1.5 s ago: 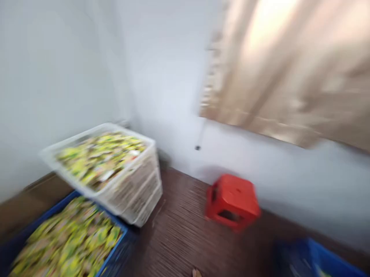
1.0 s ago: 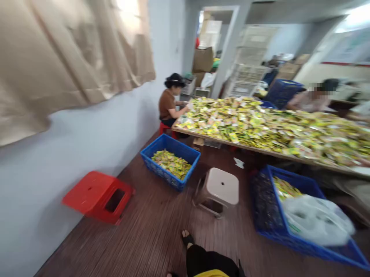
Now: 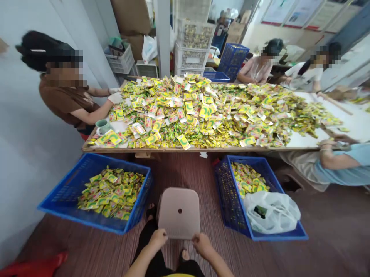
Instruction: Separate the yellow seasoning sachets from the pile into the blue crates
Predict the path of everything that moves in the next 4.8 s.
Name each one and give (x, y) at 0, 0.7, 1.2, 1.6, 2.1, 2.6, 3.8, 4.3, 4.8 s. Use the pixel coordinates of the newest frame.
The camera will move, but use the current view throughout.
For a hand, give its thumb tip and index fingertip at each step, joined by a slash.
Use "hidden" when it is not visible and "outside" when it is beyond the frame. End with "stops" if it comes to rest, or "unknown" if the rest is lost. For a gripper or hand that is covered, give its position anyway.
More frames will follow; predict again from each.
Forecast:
pale pink plastic stool: (180, 212) (195, 175) hidden hidden hidden hidden hidden hidden hidden
small yellow carton: hidden hidden (191, 135) (183, 115) (187, 143) (190, 165) (191, 170) stops
left hand: (170, 235)/(168, 232) (188, 143)/(195, 140) (188, 134)/(194, 130) (188, 119)/(185, 116) unknown
right hand: (190, 238)/(192, 238) (211, 162)/(209, 164) (205, 133)/(205, 133) (207, 131)/(208, 131) (218, 136)/(218, 137) (211, 129)/(210, 126) (194, 165)/(191, 164) (193, 163)/(191, 164) (191, 165)/(192, 167)

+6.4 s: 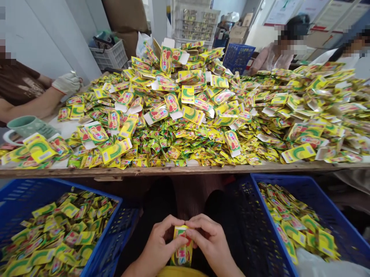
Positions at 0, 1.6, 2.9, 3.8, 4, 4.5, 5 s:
small yellow carton: hidden hidden hidden (154, 160) (172, 176) (175, 207) (167, 198)
bunch of yellow-green sachets: hidden hidden (160, 162) (178, 138) (179, 153) (179, 183) hidden
left hand: (187, 240)/(187, 230) (155, 156)/(155, 159) (164, 162)/(162, 157) (146, 155)/(148, 153) (171, 168)/(172, 168) (182, 198)/(181, 194) (164, 180)/(174, 185)

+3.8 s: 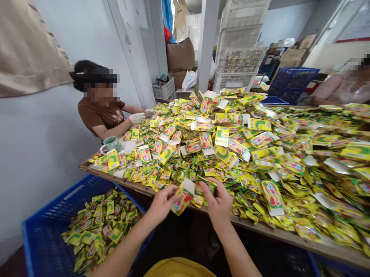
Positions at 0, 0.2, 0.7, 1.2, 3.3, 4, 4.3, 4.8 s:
small yellow carton: (183, 198) (196, 220) (195, 256) (188, 241) hidden hidden hidden hidden
small yellow carton: (166, 153) (166, 153) (166, 153) (166, 153) (166, 153) (163, 149) (185, 187) (199, 219)
bunch of yellow-green sachets: (206, 185) (206, 199) (201, 230) hidden hidden hidden hidden hidden
bunch of yellow-green sachets: hidden hidden hidden hidden hidden (187, 180) (199, 171) (206, 199)
left hand: (178, 192)/(179, 189) (197, 212)/(197, 211) (202, 249)/(202, 242) (188, 221)/(196, 229) unknown
right hand: (204, 186)/(205, 183) (203, 201)/(202, 198) (202, 233)/(197, 227) (195, 223)/(196, 227) (199, 196)/(191, 196) (186, 179)/(184, 175) (196, 171)/(199, 168) (205, 200)/(204, 196)

